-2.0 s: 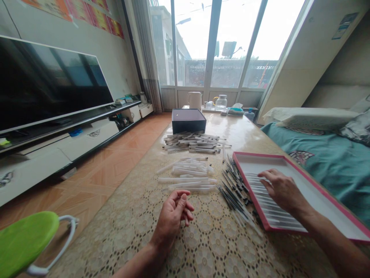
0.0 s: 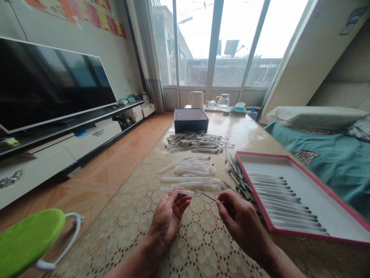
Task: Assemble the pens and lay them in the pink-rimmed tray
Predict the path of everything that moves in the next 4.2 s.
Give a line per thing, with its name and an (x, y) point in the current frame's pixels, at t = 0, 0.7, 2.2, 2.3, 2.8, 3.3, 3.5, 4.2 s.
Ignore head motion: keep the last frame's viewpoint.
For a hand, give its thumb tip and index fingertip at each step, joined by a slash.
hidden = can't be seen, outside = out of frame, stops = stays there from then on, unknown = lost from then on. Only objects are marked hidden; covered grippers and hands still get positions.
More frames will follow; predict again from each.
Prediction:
translucent white pen barrel: (178, 191) (196, 204) (189, 196) (189, 197) (192, 198) stops
thin black ink refill: (209, 197) (211, 210) hidden hidden hidden hidden hidden hidden
left hand: (179, 190)/(181, 190) (199, 204)/(202, 204) (192, 196)/(191, 194) (192, 196)/(192, 194) (195, 198)/(196, 196) stops
right hand: (219, 204)/(221, 211) (221, 201)/(213, 201) (210, 203)/(210, 202) (210, 202)/(211, 201) (216, 200)/(213, 212) (213, 204)/(211, 209) (214, 204)/(214, 216) (214, 202)/(215, 218)

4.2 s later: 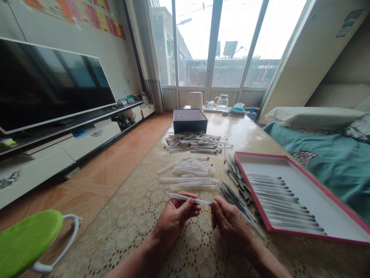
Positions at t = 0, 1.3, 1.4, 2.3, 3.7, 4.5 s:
translucent white pen barrel: (190, 199) (209, 190) (212, 191) (214, 201) (203, 213) (208, 203)
clear pen cap: hidden hidden hidden (186, 197) (187, 209) hidden
left hand: (194, 200)/(196, 198) (194, 200)/(199, 198) (186, 181)/(190, 178) (189, 196)/(189, 195) (190, 205)/(189, 214) (195, 208)/(194, 199)
right hand: (213, 203)/(213, 218) (217, 200)/(215, 206) (217, 199)/(216, 203) (219, 208)/(215, 203) (211, 219)/(211, 225) (217, 209)/(219, 223)

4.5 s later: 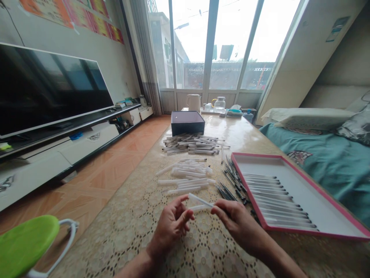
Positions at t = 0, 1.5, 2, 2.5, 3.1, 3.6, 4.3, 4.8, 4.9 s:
translucent white pen barrel: (201, 207) (203, 211) (192, 194) (177, 197) (178, 199) (188, 206) (180, 200) stops
thin black ink refill: hidden (228, 196) (219, 185) (214, 202) (210, 208) (209, 212) hidden hidden hidden
left hand: (192, 208)/(192, 200) (189, 216)/(196, 213) (181, 198)/(179, 194) (167, 193)/(164, 194) (172, 192)/(168, 194) (190, 205)/(192, 205) (183, 199)/(183, 198) stops
right hand: (214, 209)/(216, 223) (237, 206)/(235, 206) (228, 197)/(227, 200) (229, 212)/(229, 214) (224, 217)/(223, 219) (222, 211)/(218, 217) (238, 189)/(234, 190) (208, 204)/(207, 204) (208, 206)/(207, 206)

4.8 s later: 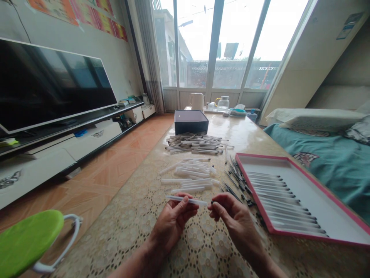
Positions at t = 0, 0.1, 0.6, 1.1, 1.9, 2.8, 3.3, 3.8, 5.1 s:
translucent white pen barrel: (187, 200) (187, 200) (188, 200) (190, 203) (190, 203) (190, 203) (192, 208) (208, 195) (214, 202)
left hand: (188, 199)/(189, 198) (189, 199)/(189, 197) (190, 199)/(191, 199) (193, 203)/(194, 203) (193, 202)/(195, 203) (193, 202)/(194, 202) (201, 209)/(202, 209) (189, 200)/(192, 194) (191, 201)/(190, 197)
right hand: (213, 205)/(212, 204) (213, 207)/(212, 206) (210, 208)/(209, 208) (212, 205)/(213, 221) (213, 208)/(214, 227) (211, 209)/(211, 216) (207, 215)/(207, 214) (217, 205)/(214, 210) (220, 212)/(219, 215)

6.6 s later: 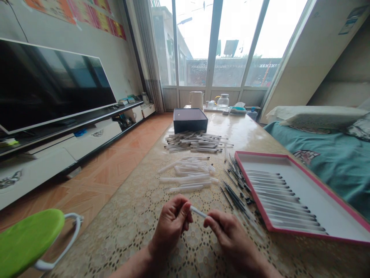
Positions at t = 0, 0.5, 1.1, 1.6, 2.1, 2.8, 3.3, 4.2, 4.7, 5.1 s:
translucent white pen barrel: (200, 213) (229, 182) (258, 167) stops
translucent white pen barrel: (186, 188) (186, 188) (186, 188) (186, 188) (188, 191) (181, 189) (177, 193) (181, 193) (184, 195) (185, 196)
thin black ink refill: hidden hidden hidden hidden (230, 196) (219, 193) (208, 205) hidden hidden hidden
small black end plug: hidden hidden hidden hidden hidden hidden hidden (211, 165) (211, 165) (214, 174)
left hand: (191, 204)/(190, 212) (186, 195)/(188, 192) (188, 195)/(189, 196) (190, 199)/(191, 200) (178, 199)/(184, 190) (174, 187)/(173, 186) (168, 186)/(169, 189) (182, 193)/(184, 193) (183, 194)/(184, 193) (186, 195)/(186, 194)
right hand: (208, 219)/(207, 232) (243, 200)/(237, 204) (263, 167)/(259, 166) (243, 173)/(240, 174) (236, 202)/(235, 201) (226, 200)/(225, 204) (217, 213)/(217, 219) (227, 193)/(226, 202) (216, 165)/(209, 164) (216, 177)/(214, 177)

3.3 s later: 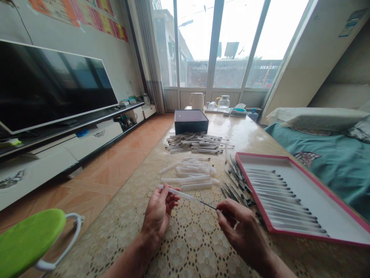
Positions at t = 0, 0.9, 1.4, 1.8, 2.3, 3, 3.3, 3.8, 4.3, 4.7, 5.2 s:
translucent white pen barrel: (178, 193) (183, 194) (185, 196) (186, 196) (186, 195) (187, 196) stops
small black end plug: hidden (212, 165) (212, 165) (215, 175) (208, 201) (209, 200) (210, 201) (209, 201) (211, 203) hidden hidden
left hand: (170, 187)/(170, 189) (183, 193)/(186, 193) (184, 194)/(186, 194) (187, 195)/(188, 194) (188, 195)/(189, 194) (190, 195)/(190, 194) (190, 195)/(191, 194) (191, 195)/(191, 195) stops
right hand: (219, 213)/(218, 220) (229, 194)/(227, 203) (217, 166)/(210, 165) (217, 177)/(215, 178) (210, 205)/(210, 208) (211, 204)/(211, 207) (211, 204)/(212, 207) (210, 204)/(210, 208) (212, 203)/(211, 216) stops

